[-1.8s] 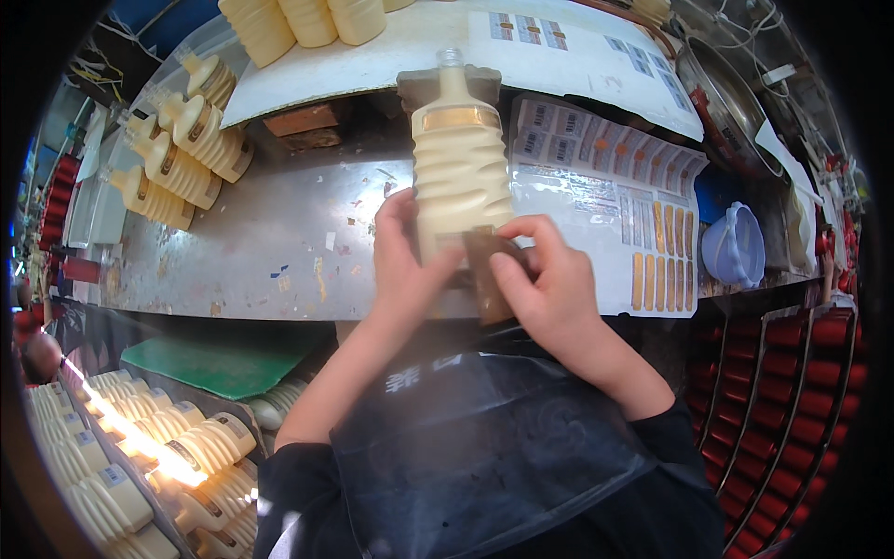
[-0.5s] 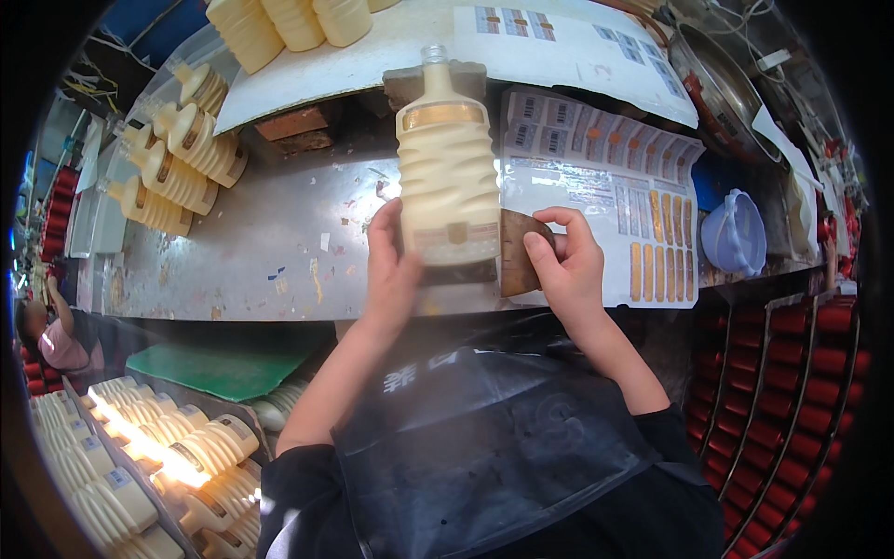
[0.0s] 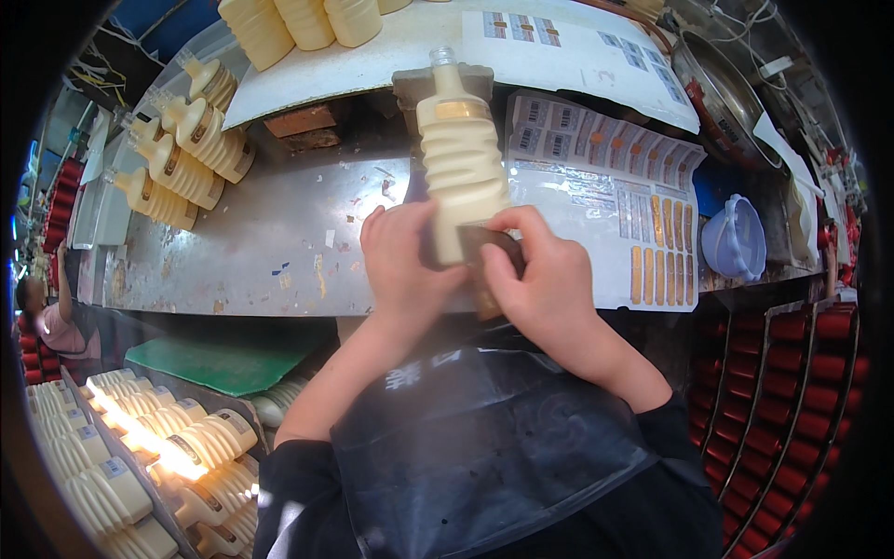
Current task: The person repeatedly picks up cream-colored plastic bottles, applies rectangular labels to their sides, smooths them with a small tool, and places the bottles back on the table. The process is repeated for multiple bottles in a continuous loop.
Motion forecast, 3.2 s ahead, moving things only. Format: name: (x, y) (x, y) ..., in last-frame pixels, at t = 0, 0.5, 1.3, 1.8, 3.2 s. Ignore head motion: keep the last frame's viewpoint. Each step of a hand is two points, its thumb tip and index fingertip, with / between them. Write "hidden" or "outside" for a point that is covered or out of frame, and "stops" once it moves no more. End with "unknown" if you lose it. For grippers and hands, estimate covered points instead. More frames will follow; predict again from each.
cream ribbed bottle: (462, 170) (456, 171) (452, 175) (455, 179) (158, 237)
flat brown scraper: (490, 266) (534, 247) (539, 227) (512, 133) (624, 170)
left hand: (465, 256)/(433, 203) (455, 262)/(417, 206) (448, 257)/(386, 184) (418, 111)/(435, 103) (140, 197)/(134, 212)
right hand: (496, 249)/(500, 230) (536, 232)/(539, 217) (546, 217)/(548, 200) (516, 111)/(515, 97) (632, 157)/(622, 139)

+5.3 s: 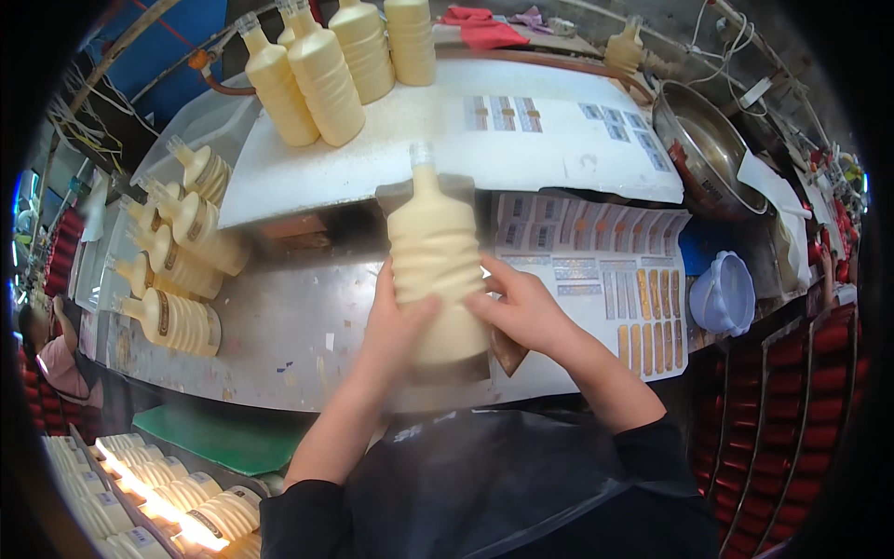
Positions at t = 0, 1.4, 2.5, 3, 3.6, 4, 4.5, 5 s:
cream ribbed bottle: (437, 268) (428, 267) (434, 262) (453, 273) (455, 284) stops
flat brown scraper: (506, 347) hidden (584, 418) (537, 332) (504, 277) (503, 279) (499, 283) (506, 278)
silver strip label: hidden (567, 320) (572, 368) (482, 266) (444, 229) stops
left hand: (440, 290)/(405, 253) (433, 311)/(383, 254) (427, 295)/(389, 252) (408, 286)/(382, 236) (413, 223)/(404, 217) (411, 224)/(401, 220) (408, 226)/(401, 220) (394, 232)/(403, 216)
right hand: (471, 299)/(465, 256) (564, 360)/(557, 337) (584, 382)/(578, 400) (503, 268)/(508, 275) (473, 218)/(474, 226) (473, 219)/(474, 221) (459, 226)/(470, 215) (471, 217)/(476, 209)

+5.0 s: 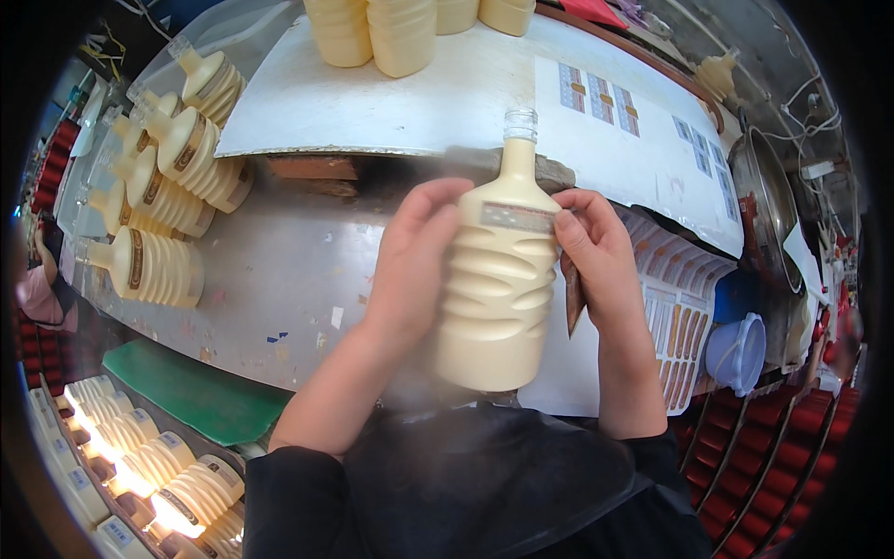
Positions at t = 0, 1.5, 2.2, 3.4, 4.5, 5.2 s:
flat brown scraper: (573, 296) (571, 301) (543, 352) (565, 304) (593, 252) (536, 180)
silver strip label: (517, 218) (505, 219) (497, 219) (510, 220) (516, 219) (490, 215)
left hand: (456, 208)/(469, 189) (487, 224)/(458, 176) (474, 258)/(461, 202) (468, 199)/(470, 192) (458, 188)/(485, 188) (493, 198)/(482, 185)
right hand: (553, 215)/(554, 202) (560, 215)/(545, 200) (548, 272)/(558, 224) (546, 221)/(546, 208) (578, 243)/(586, 224) (544, 171)/(554, 133)

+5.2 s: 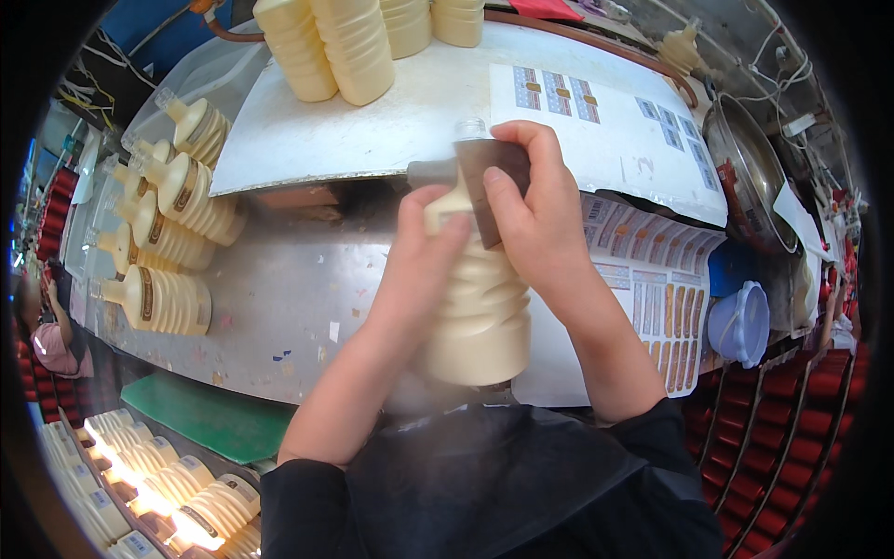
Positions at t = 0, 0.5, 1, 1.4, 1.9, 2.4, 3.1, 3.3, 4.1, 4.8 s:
flat brown scraper: (492, 182) (522, 182) (501, 172) (500, 171) (503, 169) (530, 178) (507, 186) (540, 201) (649, 266) (604, 322)
silver strip label: (458, 221) (474, 225) (471, 224) (472, 224) (470, 221) (477, 221) (462, 213) (463, 212) (458, 220) (472, 208)
barcode label: hidden hidden hidden hidden hidden hidden hidden hidden (644, 173) (473, 352)
left hand: (456, 204)/(449, 194) (435, 209)/(449, 200) (415, 200)/(458, 193) (418, 202)/(457, 193) (423, 203)/(456, 195) (470, 285)/(435, 205) (469, 290)/(412, 226) (459, 299)/(409, 236) (449, 317)/(409, 252) (450, 340)/(416, 279)
right hand: (497, 172)/(503, 135) (532, 177)/(538, 142) (509, 165)/(514, 127) (510, 168)/(514, 130) (511, 161)/(517, 126) (540, 178)/(549, 147) (518, 182)/(524, 149) (555, 192)/(564, 162) (647, 207)/(649, 192) (519, 373)/(497, 364)

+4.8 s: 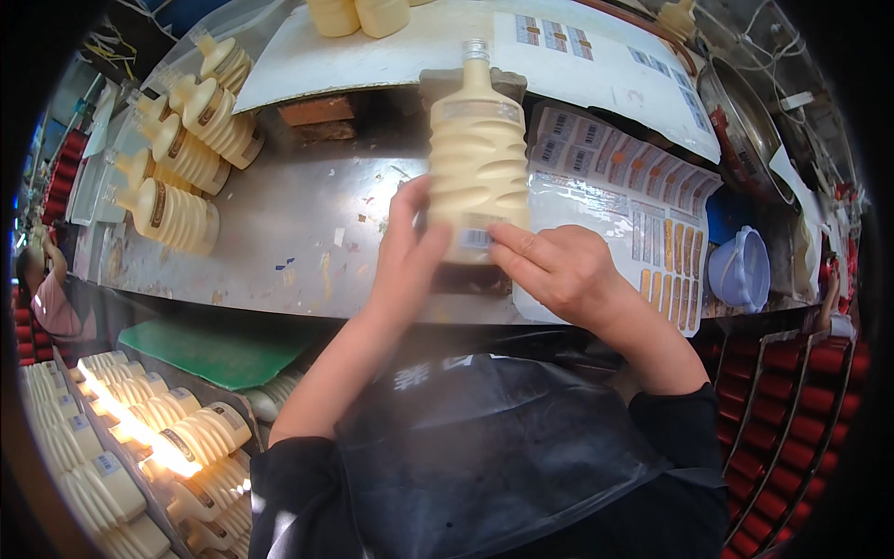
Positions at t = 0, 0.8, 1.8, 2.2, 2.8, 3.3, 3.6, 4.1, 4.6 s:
flat brown scraper: (604, 237) (532, 302) (533, 308) (531, 308) (532, 306) (529, 203) (529, 247) (538, 209) (457, 257)
left hand: (453, 230)/(423, 179) (468, 233)/(426, 186) (469, 229)/(428, 180) (474, 239)/(430, 186) (476, 238)/(430, 185) (463, 233)/(429, 186) (441, 221)/(428, 185) (465, 215)/(427, 175) (447, 205)/(433, 172)
right hand: (521, 263)/(500, 247) (497, 236)/(530, 194) (499, 243)/(531, 194) (499, 240)/(530, 195) (510, 230)/(529, 194) (535, 205)/(537, 183) (524, 257)/(528, 226) (545, 221)/(554, 188) (482, 288)/(464, 267)

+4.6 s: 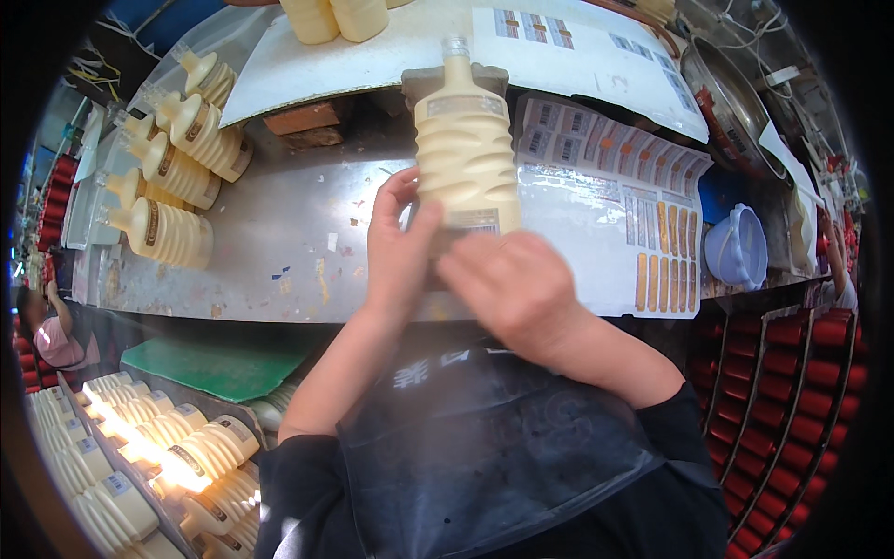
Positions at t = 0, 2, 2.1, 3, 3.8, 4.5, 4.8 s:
flat brown scraper: (450, 254) (464, 270) (474, 267) (599, 251) (620, 182) hidden hidden
left hand: (436, 204)/(421, 171) (444, 252)/(401, 202) (444, 252)/(402, 202) (450, 255)/(421, 193) (466, 266)/(421, 195) (499, 290)/(507, 247) (532, 297)/(560, 280)
right hand: (477, 284)/(457, 264) (489, 279)/(487, 263) (492, 273)/(492, 255) (599, 197)/(590, 204) (619, 151)/(626, 144) (643, 308)/(643, 300) (620, 328)/(631, 310)

